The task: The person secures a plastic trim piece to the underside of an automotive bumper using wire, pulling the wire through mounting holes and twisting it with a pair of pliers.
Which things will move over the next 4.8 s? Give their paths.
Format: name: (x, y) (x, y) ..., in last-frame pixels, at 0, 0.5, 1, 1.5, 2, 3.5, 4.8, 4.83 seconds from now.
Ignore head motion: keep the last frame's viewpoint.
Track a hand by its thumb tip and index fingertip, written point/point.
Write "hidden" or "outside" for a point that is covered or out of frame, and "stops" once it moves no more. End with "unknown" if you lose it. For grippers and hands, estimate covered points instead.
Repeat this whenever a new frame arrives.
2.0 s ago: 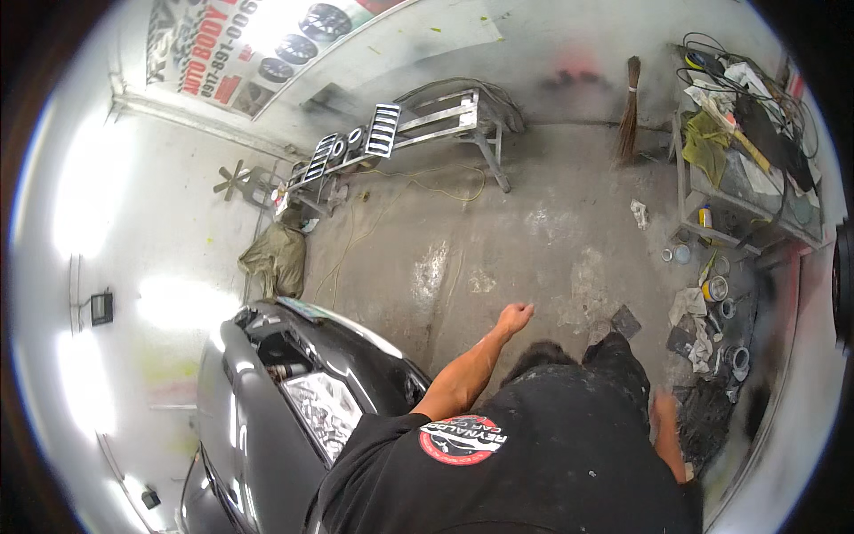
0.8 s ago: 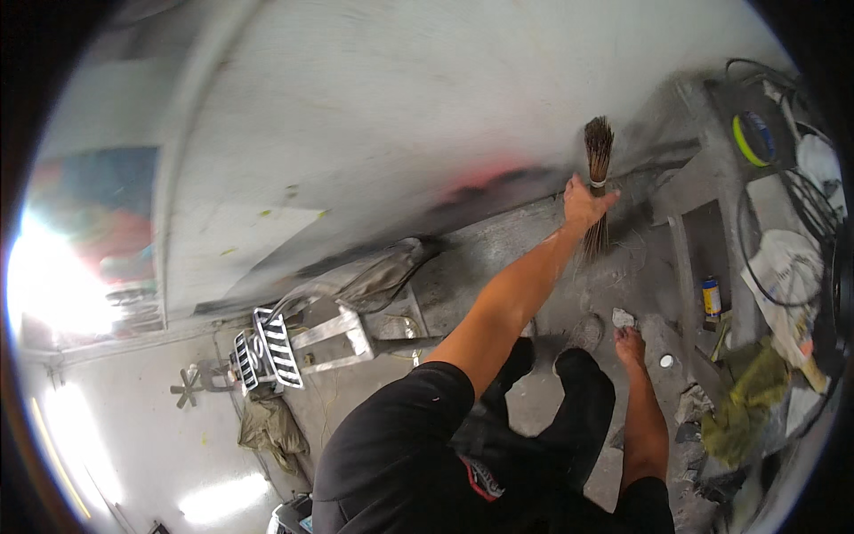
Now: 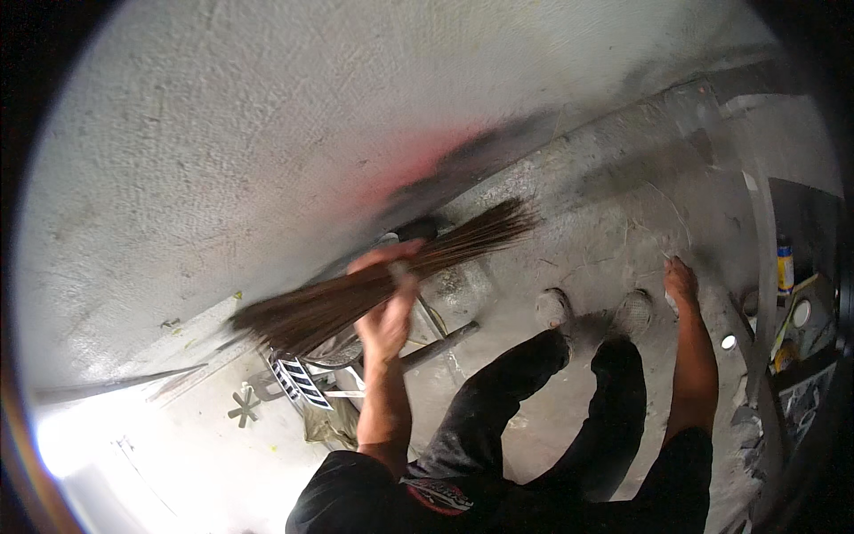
brown stick broom: (398, 272) (505, 169) (660, 229) (660, 229) (660, 229) hidden hidden hidden
thin bent silver wire: (667, 238) (688, 281) (658, 489) hidden hidden outside stops
left hand: (408, 274)/(395, 253) (533, 176)/(501, 157) (593, 439)/(591, 425) unknown
right hand: (667, 268)/(672, 265) (690, 396)/(670, 402) outside outside outside outside outside outside

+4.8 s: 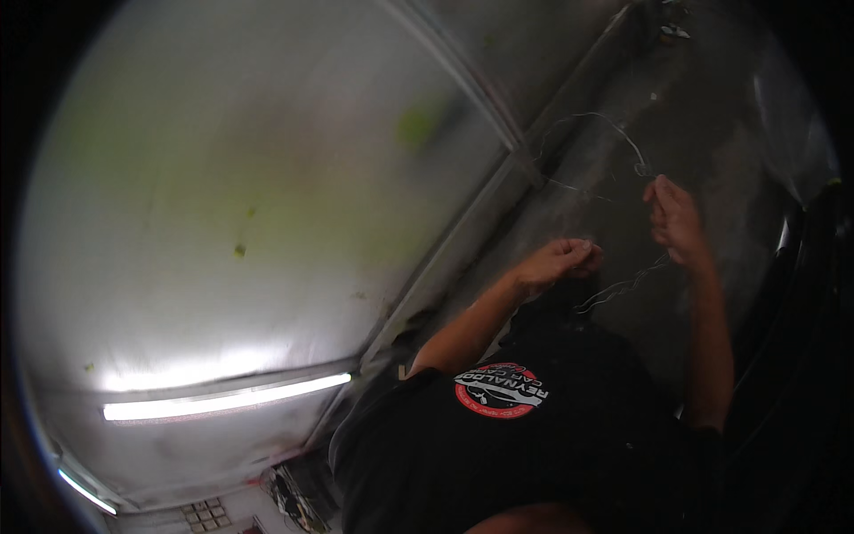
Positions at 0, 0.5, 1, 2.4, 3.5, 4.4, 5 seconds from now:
thin bent silver wire: (642, 164) (694, 71) (703, 11) hidden hidden hidden hidden
left hand: (590, 246)/(600, 256) (696, 137)/(689, 151) (719, 50)/(719, 56) unknown
right hand: (661, 179)/(651, 201) (700, 85)/(695, 99) (725, 42)/(731, 48) unknown

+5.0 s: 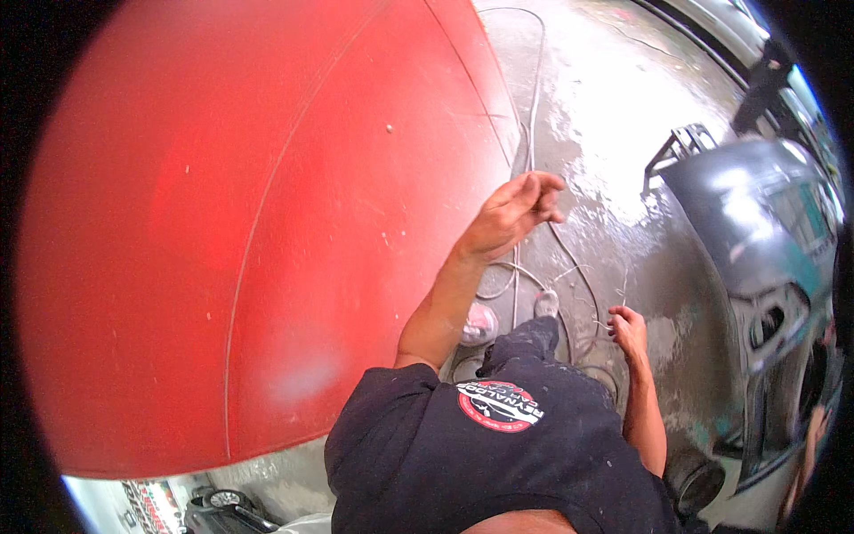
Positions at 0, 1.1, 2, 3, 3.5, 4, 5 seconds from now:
thin bent silver wire: (587, 267) (565, 34) outside outside outside outside (336, 4)
left hand: (535, 179)/(558, 189) (540, 14)/(539, 17) outside outside outside outside (322, 15)/(324, 16)
right hand: (619, 318)/(612, 314) (605, 60)/(611, 44) outside outside outside outside outside

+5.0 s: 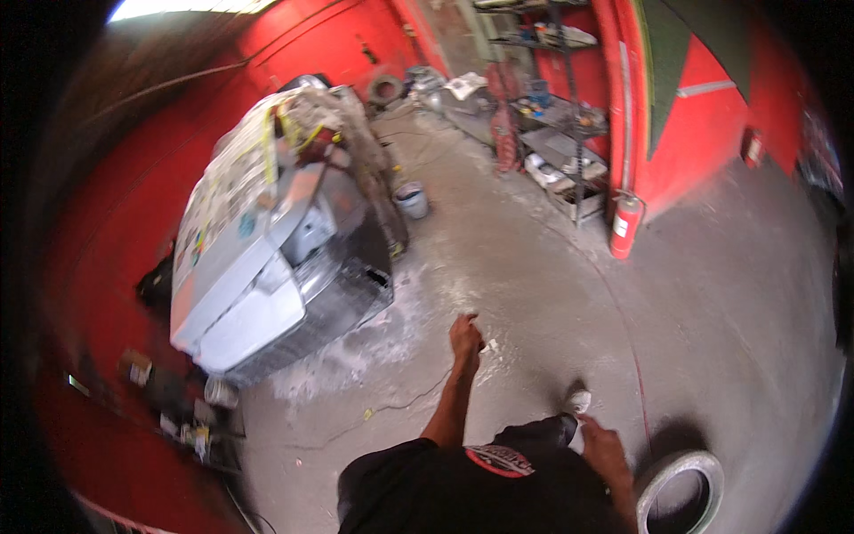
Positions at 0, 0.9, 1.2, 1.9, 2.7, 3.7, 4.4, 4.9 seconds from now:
thin bent silver wire: (514, 367) (732, 179) (748, 185) (808, 193) hidden hidden hidden (807, 137)
left hand: (465, 313)/(477, 315) (675, 107)/(680, 110) (686, 139)/(691, 143) (802, 188)/(804, 182) (820, 165)/(819, 169) (813, 153)/(813, 157) (800, 118)/(801, 119) (795, 114)/(796, 115)
right hand: (583, 431)/(580, 417) (766, 228)/(769, 231) (781, 216)/(784, 222) (803, 190)/(805, 196) unknown

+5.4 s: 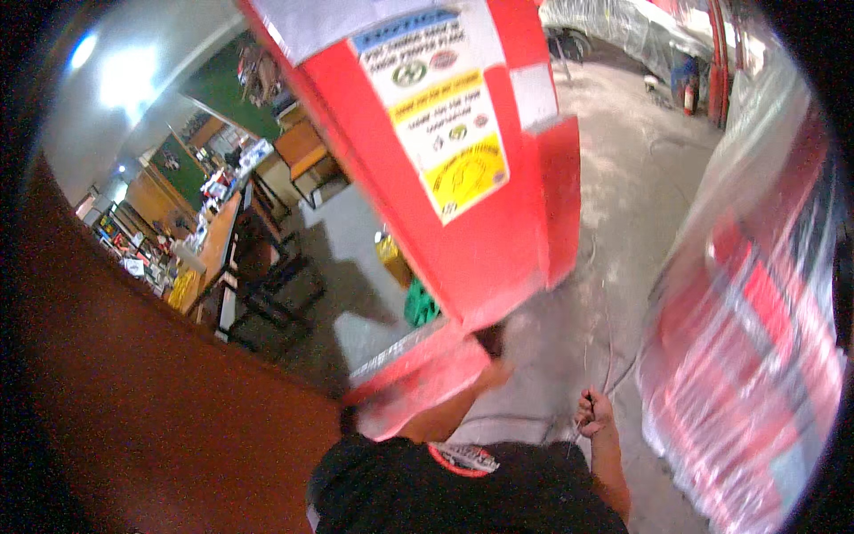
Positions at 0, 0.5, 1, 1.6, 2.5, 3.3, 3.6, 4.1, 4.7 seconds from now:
thin bent silver wire: (587, 367) (636, 191) (660, 155) (625, 96) (607, 79) (562, 57) (559, 51) (549, 45) (593, 51)
left hand: (524, 365)/(516, 371) (538, 329)/(531, 339) (583, 243)/(580, 253) (599, 201)/(596, 208) (593, 132)/(594, 136) (552, 66)/(548, 69) (539, 68)/(535, 70) (539, 54)/(540, 56) (577, 47)/(575, 50)
right hand: (592, 385)/(588, 396) (646, 202)/(642, 203) (674, 173)/(672, 176) (639, 103)/(641, 106) (624, 82)/(628, 84) (591, 66)/(595, 67) (576, 55)/(577, 55) (580, 56)/(582, 56) (603, 58)/(605, 60)

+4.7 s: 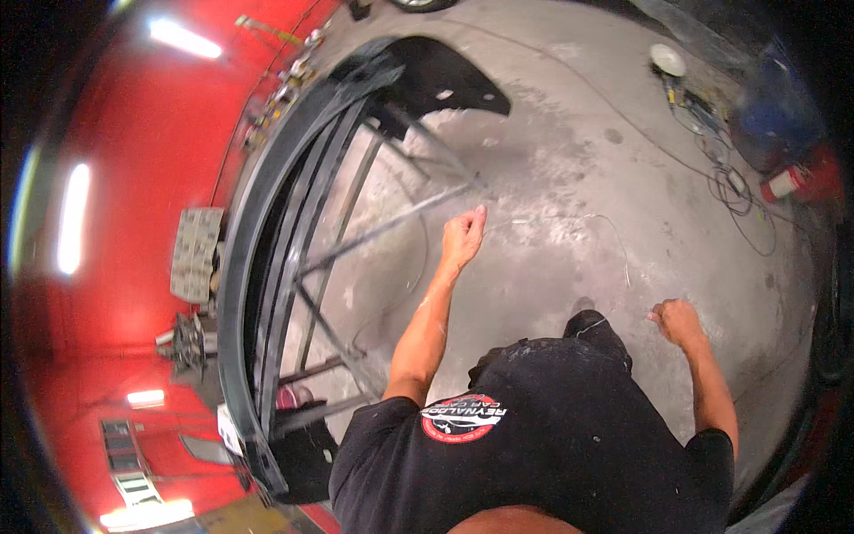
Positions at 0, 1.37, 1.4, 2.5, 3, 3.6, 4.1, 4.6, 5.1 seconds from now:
thin bent silver wire: (587, 218) outside outside outside outside (304, 2) (290, 33) (281, 36) (264, 54)
left hand: (486, 212)/(476, 232) outside outside outside outside/(348, 3) (294, 26)/(300, 27) (319, 53)/(327, 52) (291, 72)/(293, 77) (266, 51)/(268, 55)
right hand: (651, 317)/(659, 318) outside outside outside outside outside (281, 14)/(281, 15) (264, 23)/(267, 24) (260, 52)/(264, 53)

